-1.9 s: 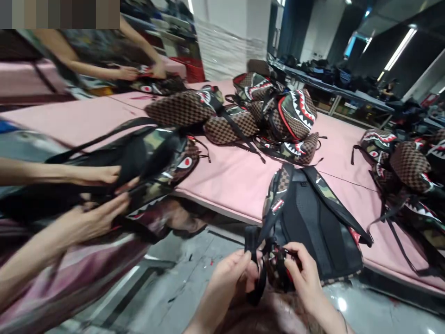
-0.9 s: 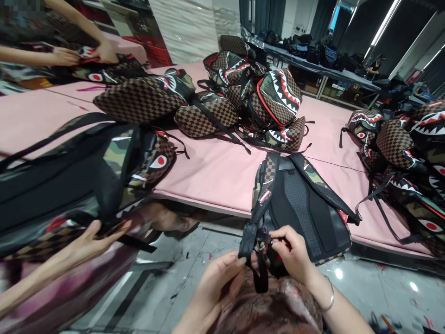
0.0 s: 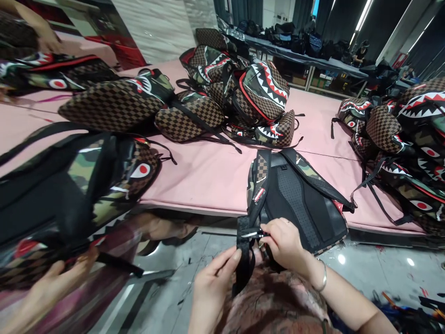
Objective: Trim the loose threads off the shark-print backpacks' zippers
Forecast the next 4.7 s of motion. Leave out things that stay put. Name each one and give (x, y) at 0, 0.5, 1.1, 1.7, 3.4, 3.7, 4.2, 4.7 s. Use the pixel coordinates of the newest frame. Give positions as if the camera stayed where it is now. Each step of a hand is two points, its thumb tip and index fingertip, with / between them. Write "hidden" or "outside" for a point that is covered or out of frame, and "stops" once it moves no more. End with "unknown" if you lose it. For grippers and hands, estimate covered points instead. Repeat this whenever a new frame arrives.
shark-print checkered backpack: (293, 202) (294, 203) (294, 202) (294, 204) (276, 201) (290, 211) (295, 208) (294, 205)
black thread snips with red cloth: (256, 235) (256, 242) (256, 243) (261, 225) hidden (257, 219) (263, 217) (268, 227)
left hand: (242, 254)/(242, 248) (243, 257)/(246, 250) (241, 256)/(242, 249) (244, 239)/(243, 241) (245, 238)/(245, 226) (254, 240)/(249, 234) (253, 244)/(254, 236) (256, 243)/(255, 238)
right hand: (262, 236)/(259, 232) (262, 245)/(262, 240) (263, 242)/(263, 243) (256, 230)/(256, 223) unknown

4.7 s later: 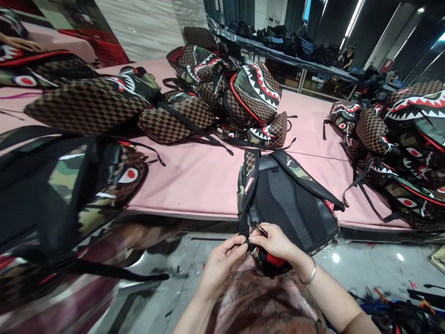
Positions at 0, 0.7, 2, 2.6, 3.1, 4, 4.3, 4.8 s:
black thread snips with red cloth: (260, 229) (264, 248) (266, 244) (267, 243) (271, 240) (280, 241) stops
left hand: (248, 247)/(246, 241) (249, 244)/(247, 239) (252, 248)/(252, 252) (253, 249)/(254, 253) (255, 247)/(255, 251) (265, 238)/(263, 238) stops
right hand: (250, 239)/(251, 244) (266, 252)/(262, 258) (270, 244)/(268, 251) (270, 244)/(268, 250) (272, 242)/(272, 248) (280, 246)/(285, 247) (282, 246)/(286, 248) (284, 244)/(284, 250)

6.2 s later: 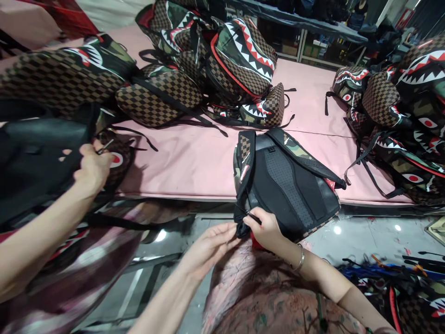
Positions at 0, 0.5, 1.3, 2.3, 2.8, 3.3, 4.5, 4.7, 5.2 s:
shark-print checkered backpack: (284, 186) (285, 183) (284, 185) (283, 184) (283, 183) (283, 183) (274, 192) (273, 193) (270, 194)
black thread snips with red cloth: (252, 216) (258, 214) (257, 204) (265, 216) (259, 218) (258, 217) (278, 213) (280, 217) (273, 225)
left hand: (241, 231)/(243, 229) (237, 222)/(239, 215) (243, 223)/(241, 220) (239, 222)/(240, 219) (241, 222)/(242, 219) (243, 221)/(244, 219) (205, 227)/(209, 223) (228, 238)/(223, 237) (229, 236)/(224, 249)
right hand: (247, 218)/(247, 225) (250, 218)/(248, 211) (250, 207)/(247, 213) (264, 220)/(263, 216) (262, 224)/(261, 215) (263, 222)/(260, 216) (276, 218)/(277, 216) (278, 222)/(279, 220) (270, 231)/(273, 228)

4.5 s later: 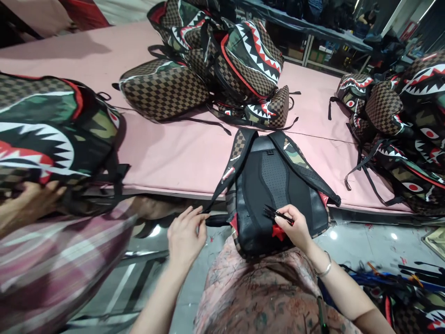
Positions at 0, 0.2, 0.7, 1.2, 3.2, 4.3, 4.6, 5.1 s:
black thread snips with red cloth: (278, 214) (281, 218) (273, 226) (234, 224) (312, 228) (261, 262) stops
left hand: (204, 225)/(208, 221) (227, 237)/(222, 236) (228, 235)/(223, 248) (224, 235)/(221, 249) (201, 281)/(205, 264) (240, 258)/(239, 262) stops
right hand: (276, 219)/(277, 218) (278, 223)/(279, 222) (270, 232)/(272, 230) (237, 231)/(241, 230) (314, 231)/(313, 229) (262, 269)/(264, 262) stops

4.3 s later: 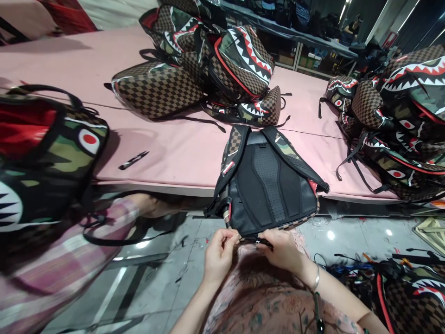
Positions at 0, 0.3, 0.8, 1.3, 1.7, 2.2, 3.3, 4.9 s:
black thread snips with red cloth: (256, 240) (258, 240) (256, 240) (258, 240) (252, 241) (254, 241) (260, 237) (275, 236)
left hand: (236, 236)/(235, 240) (236, 234)/(235, 238) (237, 235)/(235, 239) (227, 232)/(222, 238) (230, 233)/(225, 240) (230, 237)/(225, 244) (236, 248)/(237, 249) (242, 253)/(245, 249)
right hand: (257, 245)/(259, 241) (259, 245)/(260, 241) (258, 246)/(258, 243) (260, 245)/(261, 240) (254, 246)/(255, 240) (257, 246)/(255, 243) (261, 241)/(261, 239) (276, 240)/(276, 235)

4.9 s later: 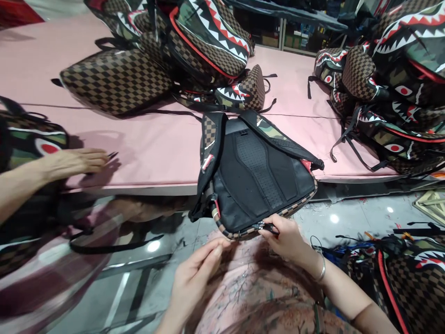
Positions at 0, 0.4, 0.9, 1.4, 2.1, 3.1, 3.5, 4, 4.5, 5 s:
shark-print checkered backpack: (256, 173) (255, 174) (256, 175) (257, 174) (256, 168) (244, 171) (238, 171) stops
black thread snips with red cloth: (262, 226) (259, 241) (271, 228) (259, 229) (277, 210) (286, 200) (279, 206) (278, 205) (281, 204) (280, 208)
left hand: (222, 250)/(228, 245) (236, 263)/(244, 254) (226, 274)/(231, 275) (232, 232)/(231, 236) (253, 228)/(255, 229) (284, 248)/(288, 246) (216, 240)/(210, 235) (209, 236)/(208, 240) (213, 242)/(214, 236) (213, 238)/(214, 237)
right hand: (263, 231)/(263, 226) (261, 248)/(259, 239) (268, 235)/(267, 230) (265, 234)/(262, 226) (276, 214)/(276, 207) (288, 199)/(284, 200) (283, 202)/(279, 203) (284, 204)/(280, 203) (287, 206)/(282, 200) (287, 209)/(282, 202)

